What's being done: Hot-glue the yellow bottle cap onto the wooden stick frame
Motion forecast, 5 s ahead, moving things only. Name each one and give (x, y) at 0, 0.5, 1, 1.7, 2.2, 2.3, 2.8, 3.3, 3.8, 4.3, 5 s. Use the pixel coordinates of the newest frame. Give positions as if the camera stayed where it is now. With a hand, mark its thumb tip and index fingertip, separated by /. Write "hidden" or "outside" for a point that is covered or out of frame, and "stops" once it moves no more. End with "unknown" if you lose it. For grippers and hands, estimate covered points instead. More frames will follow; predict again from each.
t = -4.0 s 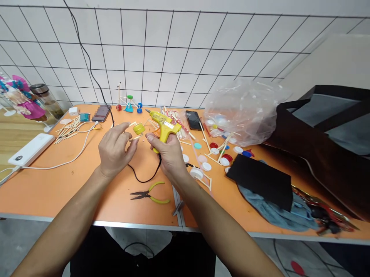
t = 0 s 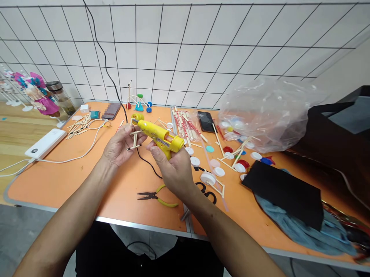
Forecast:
wooden stick frame with yellow cap: (135, 132) (135, 132) (135, 132) (135, 132) (135, 132) (135, 132) (135, 132) (135, 132) (128, 128) (128, 132) (127, 132)
left hand: (134, 123)/(132, 128) (135, 123)/(131, 127) (136, 123)/(131, 127) (136, 123)/(132, 127) (136, 122)/(132, 127) (136, 122)/(132, 127) (136, 123)/(132, 125) (134, 122)/(133, 124) (125, 118)/(124, 126) (122, 123)/(123, 129) (120, 124)/(122, 129)
right hand: (148, 142)/(148, 145) (148, 143)/(146, 141) (147, 143)/(146, 139) (148, 143)/(146, 138) (146, 144)/(146, 133) (148, 144)/(147, 133) (146, 145)/(146, 134) (145, 146)/(145, 133) (151, 144)/(151, 129) stops

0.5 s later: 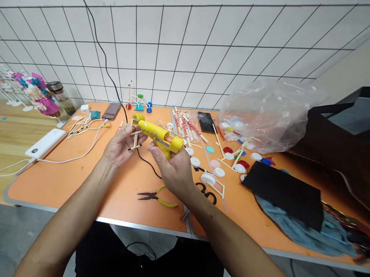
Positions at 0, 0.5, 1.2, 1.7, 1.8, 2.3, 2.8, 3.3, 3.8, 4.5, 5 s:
wooden stick frame with yellow cap: (135, 132) (135, 132) (135, 132) (135, 132) (135, 132) (135, 132) (135, 133) (129, 129) (129, 133) stops
left hand: (136, 123)/(132, 128) (136, 124)/(132, 127) (136, 123)/(133, 127) (137, 122)/(132, 128) (137, 122)/(132, 128) (136, 123)/(133, 126) (135, 123)/(134, 124) (125, 118)/(124, 126) (123, 124)/(124, 130) (121, 124)/(123, 130) (120, 127)/(122, 130)
right hand: (148, 143)/(147, 141) (148, 144)/(146, 139) (148, 144)/(147, 138) (147, 144)/(147, 134) (148, 144)/(148, 133) (147, 146)/(146, 134) (146, 147)/(146, 133) (152, 145)/(152, 129) (152, 143)/(153, 128) (155, 141)/(153, 129) (150, 143)/(149, 129)

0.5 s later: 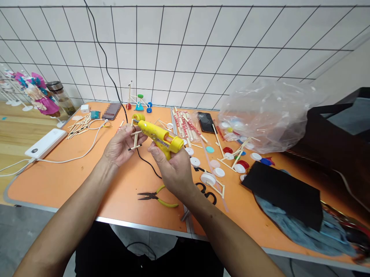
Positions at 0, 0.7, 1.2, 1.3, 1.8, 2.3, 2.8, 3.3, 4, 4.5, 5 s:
wooden stick frame with yellow cap: (135, 132) (135, 132) (135, 132) (135, 132) (135, 132) (135, 133) (129, 129) (129, 133) stops
left hand: (136, 124)/(132, 127) (137, 123)/(133, 127) (137, 122)/(132, 128) (137, 122)/(132, 128) (136, 123)/(133, 126) (135, 123)/(134, 124) (126, 118)/(125, 126) (123, 124)/(124, 130) stops
right hand: (148, 144)/(146, 139) (149, 144)/(147, 138) (147, 144)/(147, 134) (148, 144)/(148, 133) (147, 146)/(146, 134) (146, 147)/(146, 133) (152, 145)/(152, 129) (153, 143)/(153, 128) (155, 141)/(154, 129) (150, 143)/(150, 130) (151, 144)/(148, 131)

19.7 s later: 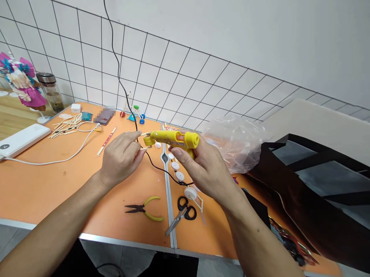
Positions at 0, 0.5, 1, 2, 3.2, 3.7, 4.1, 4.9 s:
yellow hot glue gun: (174, 139) (177, 138) (176, 139) (188, 133) (172, 145) (173, 146) (173, 146) (186, 147)
wooden stick frame with yellow cap: (145, 142) (146, 142) (145, 142) (141, 138) (130, 143) (132, 143) (132, 144) (137, 140)
left hand: (143, 146)/(140, 152) (143, 146)/(140, 153) (143, 145)/(140, 153) (143, 142)/(132, 144) (127, 133)/(128, 139) (128, 135)/(130, 139) (128, 136)/(133, 137) (141, 137)/(134, 138)
right hand: (170, 144)/(167, 142) (172, 143)/(167, 139) (172, 143)/(167, 139) (186, 135)/(177, 138) (170, 148)/(164, 143) (171, 151)/(163, 139) (170, 150)/(163, 143) (184, 152)/(173, 144)

